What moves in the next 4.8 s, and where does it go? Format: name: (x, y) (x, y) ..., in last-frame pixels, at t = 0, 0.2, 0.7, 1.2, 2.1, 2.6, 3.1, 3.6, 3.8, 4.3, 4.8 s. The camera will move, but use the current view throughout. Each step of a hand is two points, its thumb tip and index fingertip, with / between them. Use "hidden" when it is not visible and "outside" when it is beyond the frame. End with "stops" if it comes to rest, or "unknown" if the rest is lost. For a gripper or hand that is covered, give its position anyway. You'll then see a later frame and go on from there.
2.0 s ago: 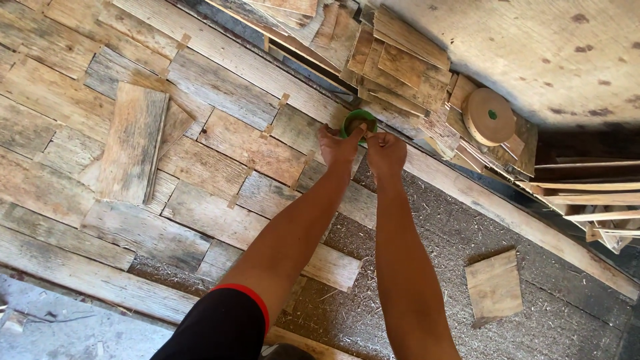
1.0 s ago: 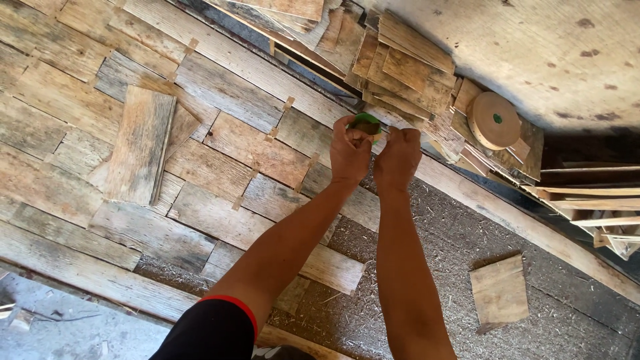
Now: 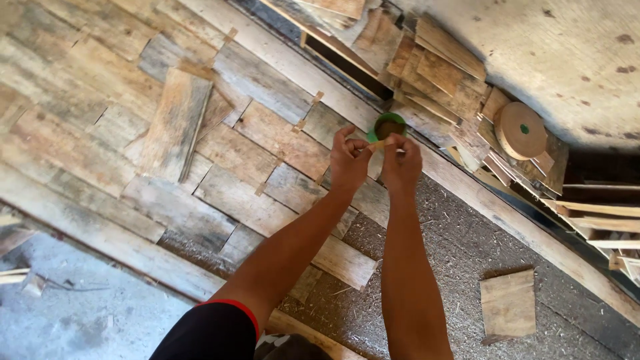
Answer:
short brown paper tape strip: (377, 146) (342, 156) (261, 164) (239, 140) (242, 141) (242, 138) (240, 137) stops
left hand: (372, 147)/(355, 128) (336, 159)/(317, 144) (235, 175)/(217, 167) (221, 177)/(213, 162) (223, 170)/(216, 150) (224, 172)/(214, 149) (220, 176)/(213, 150) (217, 172)/(209, 146) (212, 169)/(206, 143) (182, 225)/(184, 223) (179, 304)/(183, 316)
right hand: (393, 139)/(394, 139) (346, 152)/(345, 156) (248, 166)/(251, 168) (224, 137)/(227, 137) (220, 135)/(223, 136) (225, 130)/(230, 130) (219, 124)/(231, 124) (210, 133)/(224, 125) (204, 132)/(221, 124) (218, 134)/(228, 127) (280, 298)/(277, 283)

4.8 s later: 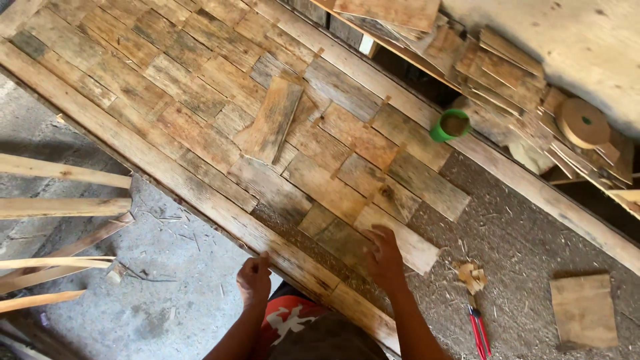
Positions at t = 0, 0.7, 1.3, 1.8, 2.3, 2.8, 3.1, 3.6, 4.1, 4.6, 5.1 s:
short brown paper tape strip: hidden hidden hidden (480, 302) (441, 298) (407, 277) (409, 242) (421, 187) (448, 148) (458, 133) (457, 132)
left hand: (268, 256)/(268, 270) (309, 270)/(302, 276) (307, 288)/(303, 294) (308, 294)/(304, 300) (392, 314)/(388, 305) (409, 276)/(404, 275) (404, 241)/(403, 240) (420, 185)/(419, 181) (446, 145)/(445, 142) (452, 130)/(437, 126) (459, 126)/(431, 126)
right hand: (365, 252)/(363, 237) (491, 311)/(496, 306) (488, 304)/(481, 294) (475, 303)/(479, 303) (437, 300)/(442, 292) (415, 279)/(415, 276) (418, 246)/(417, 243) (427, 190)/(426, 190) (453, 150)/(459, 149) (466, 136)/(478, 134) (466, 137)/(477, 137)

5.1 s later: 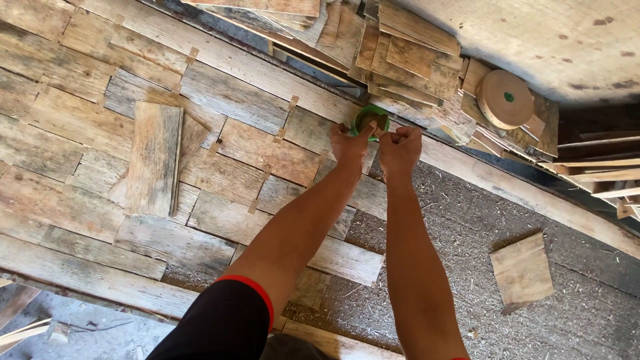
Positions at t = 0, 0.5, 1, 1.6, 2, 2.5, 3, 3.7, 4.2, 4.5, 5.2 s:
short brown paper tape strip: (374, 128) (374, 132) (379, 133) (365, 138) (356, 142) (257, 162) (214, 149) (206, 139) (211, 139) (214, 139) (214, 135)
left hand: (374, 123)/(346, 124) (367, 128)/(351, 112) (371, 134)/(355, 114) (365, 132)/(349, 113) (350, 143)/(332, 128) (252, 163)/(235, 157) (221, 179)/(208, 167) (223, 171)/(210, 148) (231, 168)/(212, 146) (233, 168)/(214, 146) (174, 186)/(165, 180)
right hand: (385, 132)/(398, 131) (387, 134)/(401, 126) (393, 132)/(401, 122) (375, 129)/(388, 127) (379, 135)/(380, 135) (262, 160)/(264, 160) (220, 141)/(225, 141) (215, 131)/(216, 131) (210, 125)/(217, 121) (209, 123)/(222, 119) (199, 138)/(212, 122)

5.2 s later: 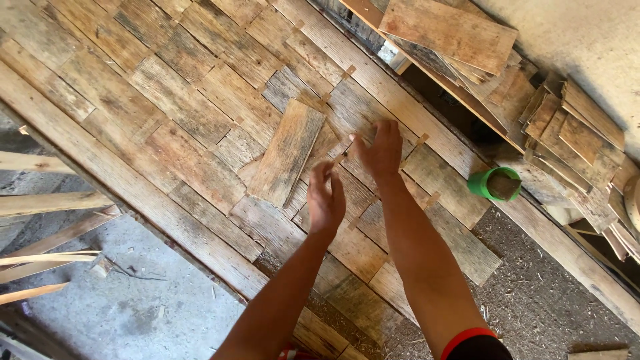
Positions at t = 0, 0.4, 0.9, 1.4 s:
left hand: (333, 172)/(328, 164) (312, 280)/(308, 277) (332, 301)/(326, 299) (350, 327)/(345, 324)
right hand: (355, 136)/(374, 126) (402, 178)/(406, 179) (399, 358)/(398, 356) (476, 359)/(480, 359)

